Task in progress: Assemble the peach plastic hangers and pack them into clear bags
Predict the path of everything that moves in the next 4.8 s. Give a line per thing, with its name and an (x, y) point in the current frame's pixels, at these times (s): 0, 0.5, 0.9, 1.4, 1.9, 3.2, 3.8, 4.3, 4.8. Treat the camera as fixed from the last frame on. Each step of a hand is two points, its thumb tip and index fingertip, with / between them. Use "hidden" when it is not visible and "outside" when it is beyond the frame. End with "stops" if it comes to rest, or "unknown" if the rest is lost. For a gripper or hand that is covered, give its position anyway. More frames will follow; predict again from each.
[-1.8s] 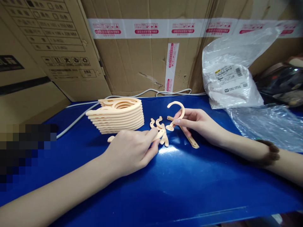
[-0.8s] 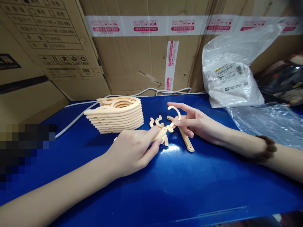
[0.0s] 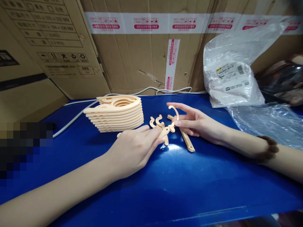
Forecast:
peach plastic hanger hook: (177, 114) (176, 115) (178, 115) (180, 115) (180, 117) (169, 116) (163, 115) (163, 115) (166, 115)
peach plastic hanger arm: (144, 137) (145, 137) (144, 137) (144, 138) (146, 139) (147, 149) (141, 152) stops
peach plastic hanger arm: (184, 134) (184, 134) (184, 134) (184, 134) (184, 134) (189, 128) (187, 130) (188, 130) (186, 137)
left hand: (162, 138)/(159, 138) (165, 138)/(161, 136) (164, 137)/(160, 136) (163, 138)/(160, 136) (163, 141)/(161, 138) (168, 143)/(167, 139) (165, 137)/(162, 135) (166, 134)/(163, 134) (167, 134)/(166, 134)
right hand: (174, 123)/(166, 105) (174, 125)/(165, 106) (173, 125)/(165, 107) (176, 124)/(166, 106) (176, 126)/(166, 109) (180, 124)/(182, 123) (177, 124)/(182, 125) (179, 134)/(182, 133) (175, 144)/(177, 142)

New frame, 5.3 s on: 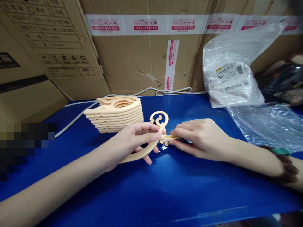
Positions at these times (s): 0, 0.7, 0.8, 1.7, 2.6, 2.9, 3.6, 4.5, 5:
peach plastic hanger hook: (165, 117) (164, 118) (164, 118) (166, 119) (169, 128) (167, 123) (167, 122) (166, 120) (173, 115)
peach plastic hanger arm: (140, 154) (139, 155) (139, 155) (142, 155) (140, 149) (136, 143) (134, 142) (146, 148) (175, 141)
peach plastic hanger arm: (184, 136) (184, 138) (184, 139) (187, 139) (183, 139) (179, 130) (175, 124) (168, 118) (177, 113)
left hand: (166, 136)/(165, 136) (164, 137)/(161, 139) (164, 138)/(161, 139) (165, 140)/(163, 142) (166, 146)/(160, 151) (162, 143)/(155, 147) (162, 144)/(155, 146) (164, 150)/(159, 146) (164, 146)/(159, 145)
right hand: (172, 142)/(175, 141) (172, 146)/(169, 145) (172, 146)/(169, 146) (172, 147)/(174, 150) (173, 147)/(173, 144) (171, 141)/(172, 133) (174, 137)/(170, 134) (173, 131)/(172, 133) (183, 121)/(182, 122)

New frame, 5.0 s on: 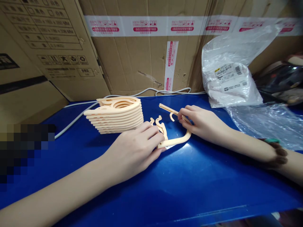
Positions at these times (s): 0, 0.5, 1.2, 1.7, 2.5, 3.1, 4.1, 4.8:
peach plastic hanger hook: (173, 115) (173, 118) (173, 120) (175, 118) (179, 120) (177, 119) (177, 120) (174, 125)
peach plastic hanger arm: (175, 141) (179, 144) (179, 143) (179, 137) (180, 135) (178, 136) (176, 138) (176, 141)
peach plastic hanger arm: (177, 113) (178, 115) (178, 116) (179, 116) (183, 115) (181, 113) (181, 112) (177, 117)
small peach plastic clip: (160, 125) (160, 125) (156, 132) (157, 132) (155, 130) (152, 131) (154, 139) (154, 147)
left hand: (164, 146)/(160, 145) (171, 157)/(171, 144) (159, 139)/(156, 138) (159, 140)/(157, 132) (149, 136)/(157, 131) (156, 134)/(150, 138) (157, 142)/(152, 152) (158, 151)/(148, 149)
right hand: (182, 121)/(182, 122) (182, 119)/(179, 121) (174, 136)/(176, 132) (173, 141)/(176, 142) (174, 140)/(173, 136) (174, 141)/(169, 139) (173, 144)/(165, 139) (172, 147)/(165, 145)

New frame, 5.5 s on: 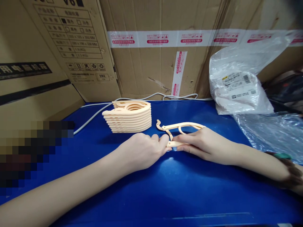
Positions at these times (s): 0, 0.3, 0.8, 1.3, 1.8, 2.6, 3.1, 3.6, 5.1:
peach plastic hanger hook: (181, 129) (183, 126) (182, 123) (181, 118) (178, 119) stops
peach plastic hanger arm: (185, 143) (186, 141) (184, 143) (182, 132) (182, 132) (183, 139) (184, 140) (186, 148) (182, 144)
peach plastic hanger arm: (185, 124) (186, 122) (185, 118) (184, 114) (182, 116) (182, 118) (182, 118) (182, 118) (185, 116)
small peach plastic clip: (165, 146) (167, 143) (165, 145) (162, 134) (162, 134) hidden hidden hidden (175, 130)
left hand: (168, 145)/(159, 145) (168, 145)/(158, 146) (170, 146)/(158, 146) (167, 136)/(159, 137) (165, 136)/(156, 136) (167, 141)/(161, 142) (168, 143)/(163, 144) (164, 155)/(165, 157) (173, 148)/(170, 141)
right hand: (179, 148)/(174, 148) (180, 146)/(174, 147) (180, 148)/(185, 149) (190, 123)/(188, 125) (186, 119)/(183, 125) (186, 124)/(181, 125) (187, 124)/(180, 125) (187, 125)/(180, 124) (188, 122)/(181, 121)

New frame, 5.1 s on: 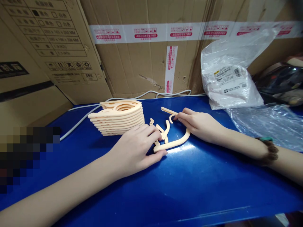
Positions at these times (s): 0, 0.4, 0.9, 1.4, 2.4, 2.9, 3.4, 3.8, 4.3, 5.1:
peach plastic hanger hook: (171, 118) (172, 118) (172, 118) (172, 118) (168, 138) (165, 143) (163, 145) (165, 147) (159, 146) (154, 141)
peach plastic hanger arm: (174, 144) (174, 144) (174, 145) (174, 143) (172, 154) (155, 158) (149, 151) (153, 146) (151, 138) (145, 131)
peach plastic hanger arm: (177, 114) (178, 114) (178, 114) (178, 114) (177, 135) (173, 150) (168, 158) (169, 161) (160, 154) (158, 163)
small peach plastic clip: (166, 130) (168, 131) (176, 139) (177, 139) hidden hidden hidden hidden hidden hidden
small peach plastic clip: (159, 128) (159, 128) (159, 128) (159, 128) (159, 128) (159, 128) (159, 128) (166, 123) (179, 124) (179, 124)
left hand: (164, 149)/(162, 142) (165, 149)/(163, 144) (165, 149)/(165, 148) (165, 147)/(165, 146) (156, 141)/(165, 137) (164, 143)/(159, 136) (161, 145)/(163, 138) (163, 146)/(166, 142) (157, 139)/(159, 142) (147, 133)/(150, 134)
right hand: (180, 120)/(174, 119) (182, 121)/(173, 119) (181, 120)/(173, 119) (180, 121)/(173, 119) (177, 144)/(181, 145) (173, 165)/(173, 157) (172, 144)/(167, 139) (169, 137)/(162, 124) (174, 136)/(171, 124) (172, 145)/(170, 124)

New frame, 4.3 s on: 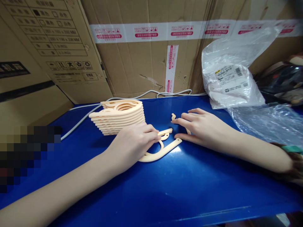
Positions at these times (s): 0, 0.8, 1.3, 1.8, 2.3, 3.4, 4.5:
peach plastic hanger hook: (160, 146) (155, 140) hidden hidden hidden hidden hidden
peach plastic hanger arm: (151, 137) (146, 130) (147, 129) stops
peach plastic hanger arm: (161, 153) (159, 163) (159, 163) (160, 160) (160, 148) (158, 139) (159, 141)
small peach plastic clip: (180, 123) (180, 123) (180, 123) (183, 127) (181, 129) (180, 129) (179, 130)
left hand: (158, 138)/(160, 141) (148, 132)/(151, 133) (163, 143)/(163, 138) (171, 167)/(166, 156) (170, 149)/(163, 151) (165, 138)/(161, 143) (165, 141)/(171, 140)
right hand: (175, 136)/(172, 123) (173, 144)/(171, 123) (177, 126)/(176, 121) (178, 128)/(181, 129) (177, 130)/(180, 131) (179, 128)/(186, 137) (177, 136)/(178, 136)

